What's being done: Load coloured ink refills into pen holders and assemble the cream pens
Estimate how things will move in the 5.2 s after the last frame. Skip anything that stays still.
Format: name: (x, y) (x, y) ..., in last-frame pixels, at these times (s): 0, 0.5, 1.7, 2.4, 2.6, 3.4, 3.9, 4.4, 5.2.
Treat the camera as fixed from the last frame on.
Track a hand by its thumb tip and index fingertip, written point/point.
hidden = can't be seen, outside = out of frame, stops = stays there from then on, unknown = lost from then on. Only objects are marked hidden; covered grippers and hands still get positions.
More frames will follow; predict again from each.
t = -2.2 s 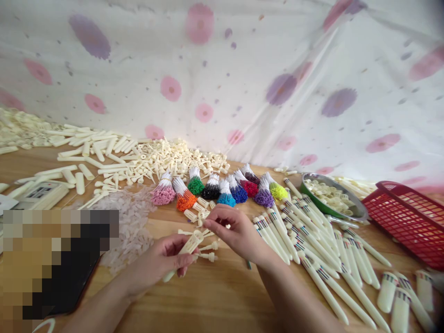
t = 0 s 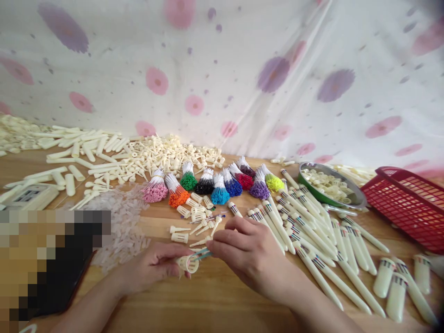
cream slotted pen barrel: (187, 264) (188, 265) (188, 263) (187, 259) (180, 244) (181, 255) (183, 253) (181, 256) (156, 226)
blue metal tweezers: (204, 253) (202, 257) (204, 256) (207, 253) hidden hidden hidden hidden (224, 253)
left hand: (186, 269)/(197, 264) (186, 268)/(198, 263) (187, 269)/(197, 259) (187, 266)/(193, 250) (184, 252)/(185, 241) (190, 263)/(186, 255) (191, 263)/(185, 255) (192, 260)/(188, 254) (169, 221)/(164, 220)
right hand: (218, 250)/(210, 250) (217, 254)/(208, 252) (219, 251)/(211, 255) (220, 247)/(210, 248) (225, 243)/(221, 243) (205, 253)/(196, 248) (207, 254)/(199, 245) (204, 260)/(192, 249) (198, 209)/(198, 205)

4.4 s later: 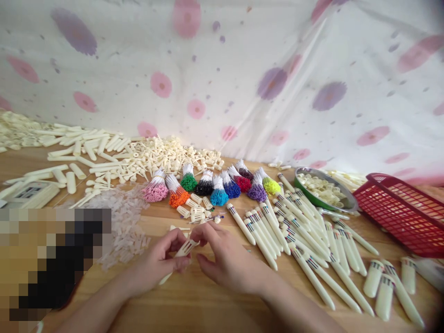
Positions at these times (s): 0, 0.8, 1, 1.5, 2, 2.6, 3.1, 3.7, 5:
cream slotted pen barrel: (182, 253) (157, 224) (149, 222) (165, 217) (167, 221) (184, 236) (186, 239) (184, 234) (184, 236)
blue metal tweezers: hidden (223, 251) (223, 251) (223, 251) (223, 251) (223, 251) (223, 251) (223, 251) (206, 235)
orange ink refill: hidden hidden hidden hidden (200, 208) (215, 236) (204, 238) (192, 234) hidden
left hand: (191, 258)/(187, 252) (170, 220)/(165, 219) (160, 212)/(156, 213) (170, 197)/(170, 201) (172, 222)/(172, 215) (176, 238)/(189, 225) (180, 239)/(191, 227) (176, 236)/(188, 224) (182, 239)/(188, 231)
right hand: (203, 257)/(193, 247) (198, 209)/(199, 205) (184, 194)/(190, 194) (180, 194)/(184, 199) (218, 217)/(224, 224) (225, 240)/(234, 243) (215, 238)/(223, 242) (207, 233)/(208, 228) (212, 235)/(211, 236)

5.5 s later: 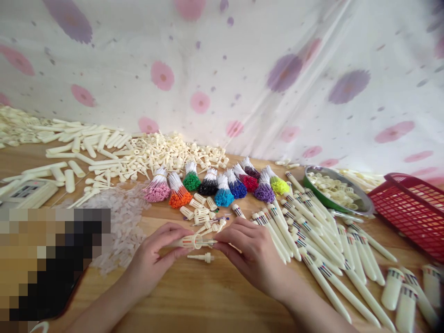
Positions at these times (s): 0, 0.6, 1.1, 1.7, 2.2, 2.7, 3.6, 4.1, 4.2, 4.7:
cream slotted pen barrel: (188, 242) (188, 245) (189, 244) (185, 250) (186, 253) (189, 254) (181, 246) (184, 246) (183, 246) (180, 243)
blue metal tweezers: (210, 242) (211, 244) (209, 245) (204, 253) (205, 259) (202, 260) (233, 252) stops
left hand: (186, 246)/(193, 235) (186, 247)/(195, 236) (186, 248)/(195, 237) (186, 253)/(191, 243) (187, 254)/(191, 246) (188, 255)/(193, 247) (182, 246)/(180, 241) stops
right hand: (216, 242)/(215, 245) (219, 246)/(214, 244) (221, 248)/(214, 248) (220, 258)/(212, 259) (223, 264)/(217, 271) (219, 262)/(208, 266) (225, 250)/(220, 245) (211, 261)/(194, 257) (209, 263)/(195, 258) (205, 258)/(205, 247)

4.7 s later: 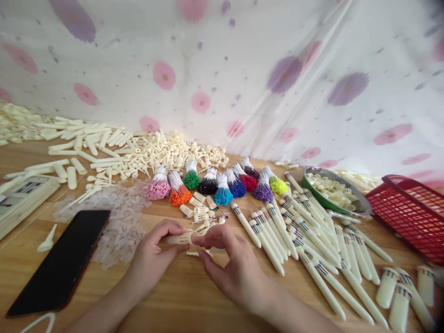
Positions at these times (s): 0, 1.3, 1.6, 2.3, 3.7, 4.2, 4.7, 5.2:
cream slotted pen barrel: (180, 240) (166, 225) (168, 225) (173, 223) (188, 238) (192, 243) (191, 242) (190, 249)
green ink refill: hidden hidden hidden (215, 212) (214, 231) (210, 240) hidden hidden
left hand: (183, 243)/(182, 237) (176, 226)/(168, 222) (177, 227)/(171, 222) (174, 228)/(175, 217) (183, 242)/(194, 228) (184, 248)/(198, 233) (183, 246)/(194, 230) (187, 251)/(201, 236)

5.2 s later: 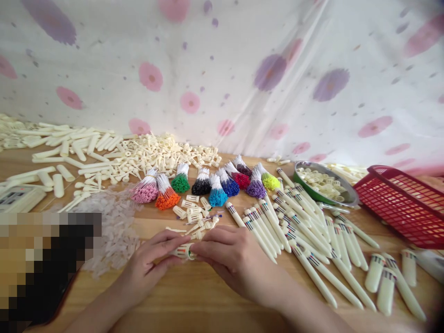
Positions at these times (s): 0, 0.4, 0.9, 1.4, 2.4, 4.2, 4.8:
cream slotted pen barrel: (182, 251) (184, 253) (185, 251) (188, 254) (184, 241) (194, 213) (186, 230)
left hand: (179, 253)/(193, 237) (177, 256)/(193, 241) (179, 252)/(192, 239) (186, 256)/(196, 241) (176, 242)/(185, 231) (204, 187)/(203, 194) (187, 234)/(185, 228)
right hand: (204, 252)/(189, 254) (202, 257)/(200, 263) (199, 252)/(194, 265) (202, 253)/(200, 268) (193, 259)/(192, 260) (203, 195)/(206, 189) (247, 209)/(247, 214)

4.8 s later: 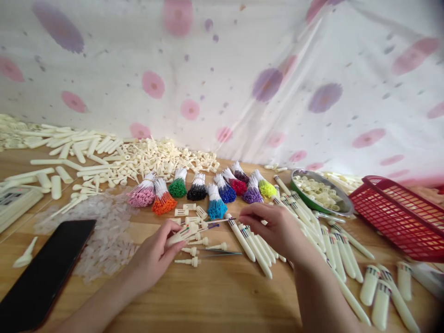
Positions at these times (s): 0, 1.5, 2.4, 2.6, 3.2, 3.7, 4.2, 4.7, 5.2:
cream slotted pen barrel: (181, 236) (186, 246) (186, 247) (185, 246) (188, 249) (187, 248) (189, 248) (185, 242) (174, 236)
black ink refill: (219, 221) (203, 239) hidden hidden hidden hidden hidden hidden hidden
left hand: (182, 240)/(181, 234) (185, 251)/(190, 243) (182, 250)/(189, 241) (182, 251)/(190, 240) (185, 254)/(193, 243) (182, 250)/(190, 242) (181, 248)/(191, 241) (176, 241)/(184, 237) (179, 238)/(176, 233)
right hand: (242, 217)/(241, 222) (209, 240)/(209, 245) (205, 246)/(196, 250) (206, 247)/(196, 249) (211, 248)/(202, 257) (206, 247)/(200, 262) (203, 254)/(199, 267) (201, 255)/(193, 255) (219, 205)/(225, 207)

